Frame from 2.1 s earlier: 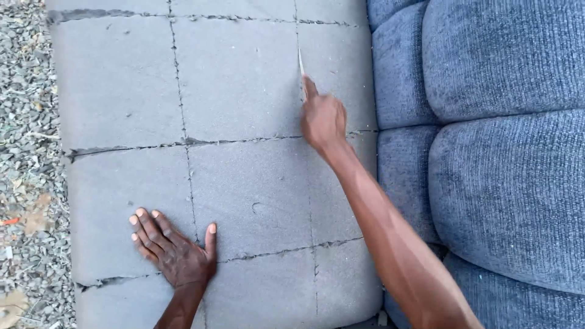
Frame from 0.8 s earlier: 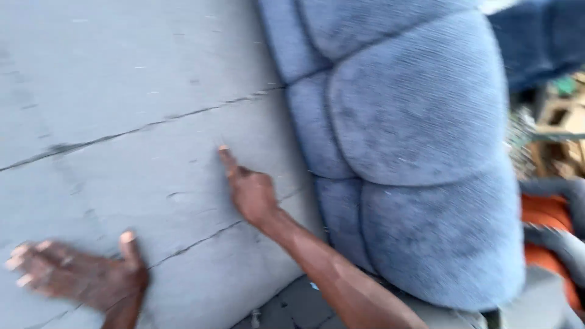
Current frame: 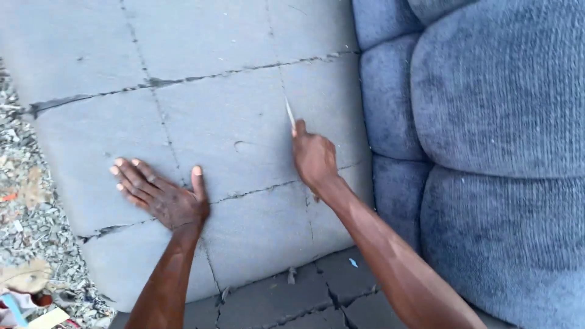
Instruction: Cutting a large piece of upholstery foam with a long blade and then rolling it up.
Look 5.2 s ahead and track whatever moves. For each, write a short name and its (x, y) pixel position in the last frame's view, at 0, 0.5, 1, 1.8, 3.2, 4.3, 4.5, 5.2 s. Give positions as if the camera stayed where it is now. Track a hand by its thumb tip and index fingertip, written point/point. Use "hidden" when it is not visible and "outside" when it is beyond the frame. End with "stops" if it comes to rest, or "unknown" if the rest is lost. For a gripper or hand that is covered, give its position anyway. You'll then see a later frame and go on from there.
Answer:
long metal blade with wrapped handle: (298, 142) (310, 168) (316, 189) (327, 217) (336, 246) (359, 282) (349, 268) (359, 284)
left hand: (197, 165)/(133, 161) (203, 160)/(134, 157) (199, 158)/(133, 156) (199, 160)/(134, 159) (202, 277)/(157, 274) (203, 273)/(159, 274) stops
right hand: (299, 133)/(298, 127) (305, 164)/(307, 154) (311, 183)/(317, 178) (322, 206)/(326, 210) (328, 238)/(337, 241) (345, 267)/(355, 273) (333, 257)/(343, 263) (342, 264)/(353, 273)

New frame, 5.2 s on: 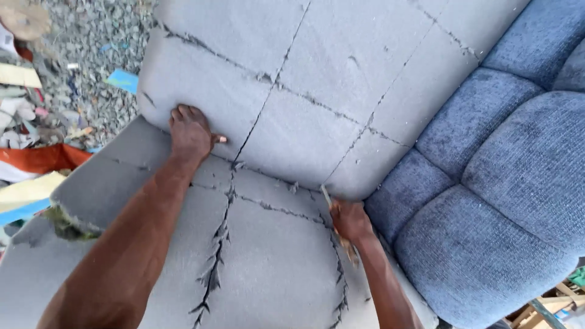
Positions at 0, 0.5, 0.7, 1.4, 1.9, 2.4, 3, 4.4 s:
long metal blade with wrapped handle: (337, 222) (334, 214) (340, 223) (329, 210) (326, 208) (330, 208) (334, 213) (108, 308)
grey foam sheet with slits: (251, 260) (251, 260) (251, 260) (251, 260) (251, 260) (251, 260) (251, 260) outside
left hand: (227, 134)/(193, 111) (227, 136)/(195, 112) (225, 136)/(192, 113) (227, 138)/(192, 112) (228, 140)/(194, 115) (230, 141)/(197, 116) (223, 129)/(200, 120) outside
right hand: (334, 202)/(338, 212) (328, 198)/(334, 209) (331, 202)/(337, 214) (320, 191)/(324, 203) (316, 191)/(318, 200) (317, 198)/(319, 201) (318, 207)/(323, 209) (83, 327)/(109, 308)

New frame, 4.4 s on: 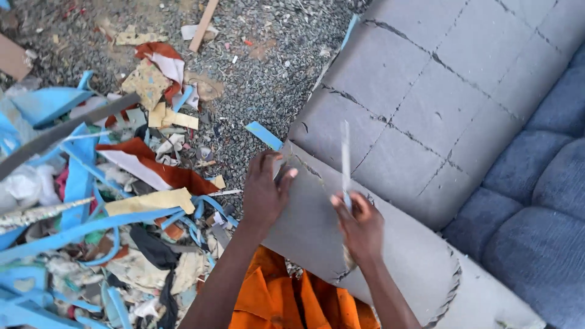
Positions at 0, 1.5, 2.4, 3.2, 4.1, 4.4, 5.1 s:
long metal blade with wrapped handle: (347, 195) (335, 171) (381, 256) (516, 310) (504, 307) (504, 305) (517, 313)
grey foam sheet with slits: (393, 251) (400, 245) (432, 287) (465, 307) (439, 276) (459, 294) outside
left hand: (292, 169)/(281, 158) (290, 151)/(291, 148) (288, 153)/(283, 151) outside outside/(519, 326) outside outside
right hand: (337, 200)/(338, 203) (318, 171)/(321, 166) (387, 276)/(381, 281) outside outside outside outside

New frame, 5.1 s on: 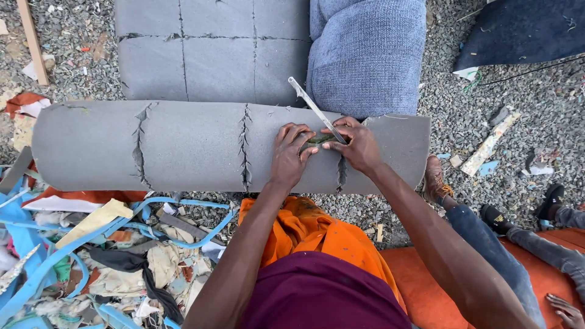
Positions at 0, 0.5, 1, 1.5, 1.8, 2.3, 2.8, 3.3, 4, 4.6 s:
long metal blade with wrapped handle: (329, 125) (323, 130) (321, 129) (324, 129) (350, 101) (390, 45) (391, 52) stops
grey foam sheet with slits: (229, 148) (222, 141) (224, 134) (224, 140) (223, 145) (222, 149) (230, 139) (234, 131) (231, 132) (224, 140)
left hand: (317, 148)/(315, 134) (317, 144)/(313, 138) (316, 139)/(312, 141) (315, 140)/(312, 143) (318, 144)/(315, 138) (334, 150)/(322, 134) (353, 137)/(346, 121) (350, 131)/(346, 125) (349, 126)/(345, 125) (349, 131)/(346, 131)
right hand: (323, 143)/(324, 129) (320, 144)/(323, 133) (318, 137)/(324, 133) (317, 140)/(320, 136) (342, 112)/(346, 106) (386, 63)/(395, 48) (358, 134)/(357, 120) (355, 129)/(352, 120) (351, 130)/(352, 128) (350, 132)/(351, 130)

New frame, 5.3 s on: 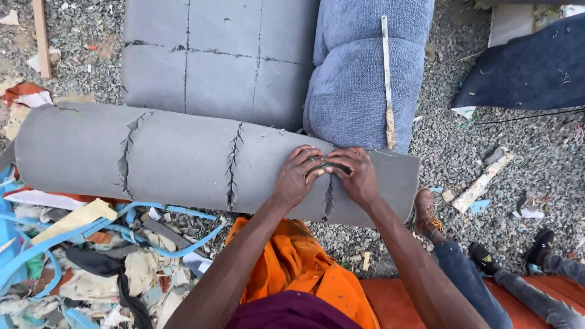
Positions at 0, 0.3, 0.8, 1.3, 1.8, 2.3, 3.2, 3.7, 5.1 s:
long metal blade with wrapped handle: (388, 82) (388, 82) (388, 82) (388, 82) (388, 82) (388, 82) (388, 82) (388, 82) (190, 154)
grey foam sheet with slits: (215, 164) (218, 165) (219, 170) (213, 173) (218, 172) (226, 171) (224, 173) (238, 172) (175, 163)
left hand: (325, 169)/(322, 162) (324, 167)/(320, 168) (320, 165)/(320, 164) (268, 170)/(267, 172) unknown
right hand: (324, 167)/(325, 159) (327, 162)/(323, 163) (326, 163)/(322, 162) (319, 151)/(316, 166) (268, 174)/(274, 173) (275, 173)/(280, 177) (271, 169)/(279, 173) (342, 130)/(342, 119) (192, 151)/(200, 171)

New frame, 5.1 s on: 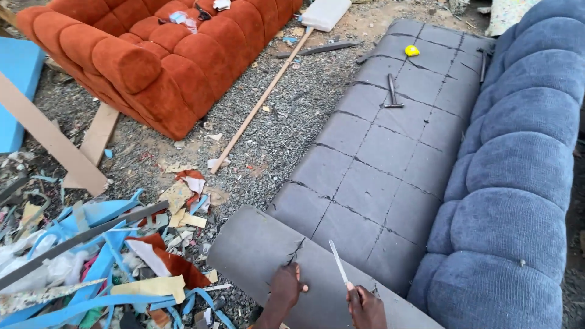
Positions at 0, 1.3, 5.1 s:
long metal blade with wrapped handle: (348, 285) (329, 268) hidden
grey foam sheet with slits: (311, 283) (356, 304) (263, 248)
left hand: (307, 288)/(297, 279) (273, 237)/(258, 241) (257, 251)/(242, 227)
right hand: (350, 284)/(348, 303) (330, 267)/(314, 275) unknown

